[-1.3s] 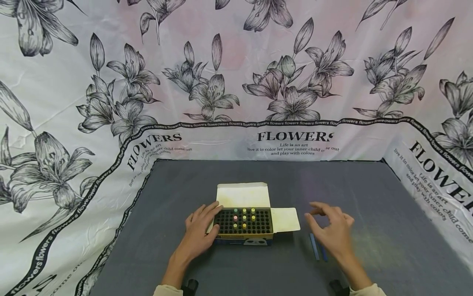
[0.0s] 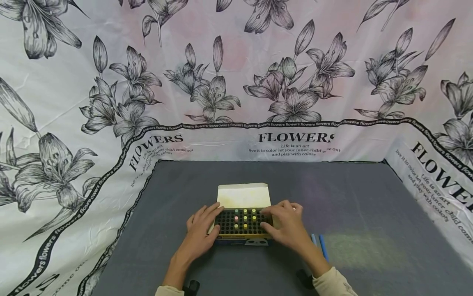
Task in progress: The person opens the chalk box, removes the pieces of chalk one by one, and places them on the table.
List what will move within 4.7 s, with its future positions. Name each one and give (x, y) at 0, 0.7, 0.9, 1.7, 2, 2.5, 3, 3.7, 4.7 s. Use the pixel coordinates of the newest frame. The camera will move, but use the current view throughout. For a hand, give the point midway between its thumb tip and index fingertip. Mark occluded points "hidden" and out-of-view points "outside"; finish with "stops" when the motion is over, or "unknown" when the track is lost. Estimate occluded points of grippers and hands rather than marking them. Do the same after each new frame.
bright yellow chalk stick: (254, 218) (254, 218) (254, 218) (254, 215) (254, 213) (262, 211) (287, 207) (321, 212) (336, 242)
right hand: (265, 218) (257, 218) (257, 218) (256, 213) (257, 210) (266, 204) (291, 200) (325, 204) (336, 228)

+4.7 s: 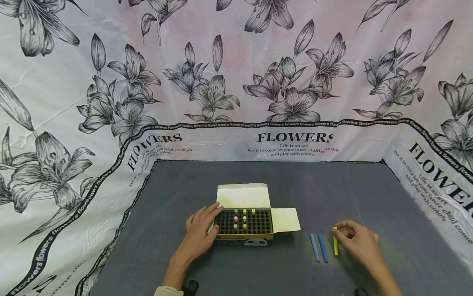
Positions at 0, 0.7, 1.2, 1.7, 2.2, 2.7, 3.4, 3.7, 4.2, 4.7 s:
right hand: (335, 228) (334, 235) (334, 237) (334, 236) (333, 226) (316, 219) (274, 214) (262, 214) (258, 213) (257, 212)

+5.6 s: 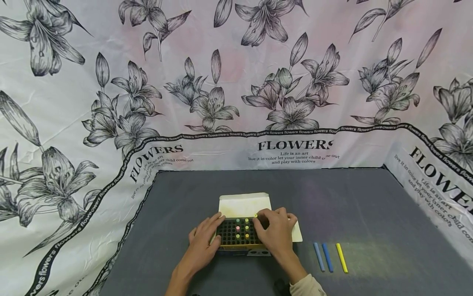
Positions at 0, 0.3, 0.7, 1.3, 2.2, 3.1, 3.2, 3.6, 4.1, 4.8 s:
pale yellow chalk stick: (256, 216) (255, 216) (256, 215) (264, 215) (318, 217) (358, 247) (359, 250) (356, 258) (354, 257) (351, 256)
right hand: (258, 217) (258, 217) (257, 216) (268, 211) (324, 207) (357, 231) (358, 234) (352, 243) (349, 244) (346, 234)

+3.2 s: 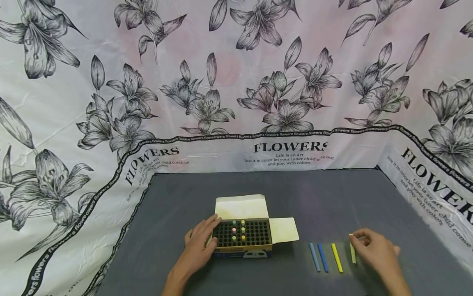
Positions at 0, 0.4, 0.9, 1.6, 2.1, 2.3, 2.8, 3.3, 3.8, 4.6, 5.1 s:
pale yellow chalk stick: (353, 249) (350, 257) (348, 256) stops
right hand: (352, 234) (347, 243) (343, 244) (341, 234) (326, 216) (309, 216) (272, 221) (253, 232) (246, 236) stops

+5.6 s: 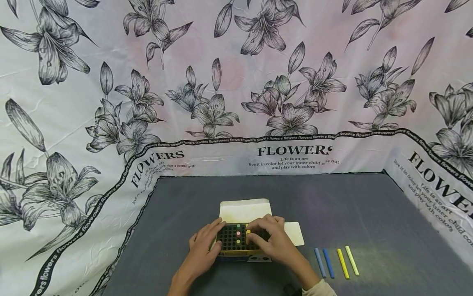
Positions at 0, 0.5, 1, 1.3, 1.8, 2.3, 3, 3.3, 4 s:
orange-yellow chalk stick: (248, 236) (258, 229) (283, 222) (303, 223) (340, 230) (362, 252) (366, 263) stops
right hand: (251, 233) (263, 222) (289, 215) (309, 215) (345, 220) (361, 237) (359, 251) (360, 251) (346, 227)

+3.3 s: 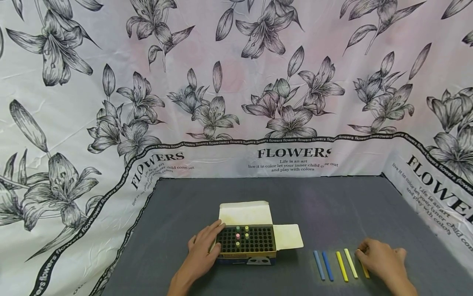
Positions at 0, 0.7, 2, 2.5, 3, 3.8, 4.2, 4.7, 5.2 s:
pale cream chalk stick: (247, 235) (247, 235) (247, 235) (247, 235) (247, 235) (247, 232) (250, 229) (265, 223) (287, 220)
right hand: (359, 253) (345, 229) (258, 230) (251, 235) (250, 236) (249, 230) (254, 225) (271, 218) (294, 216)

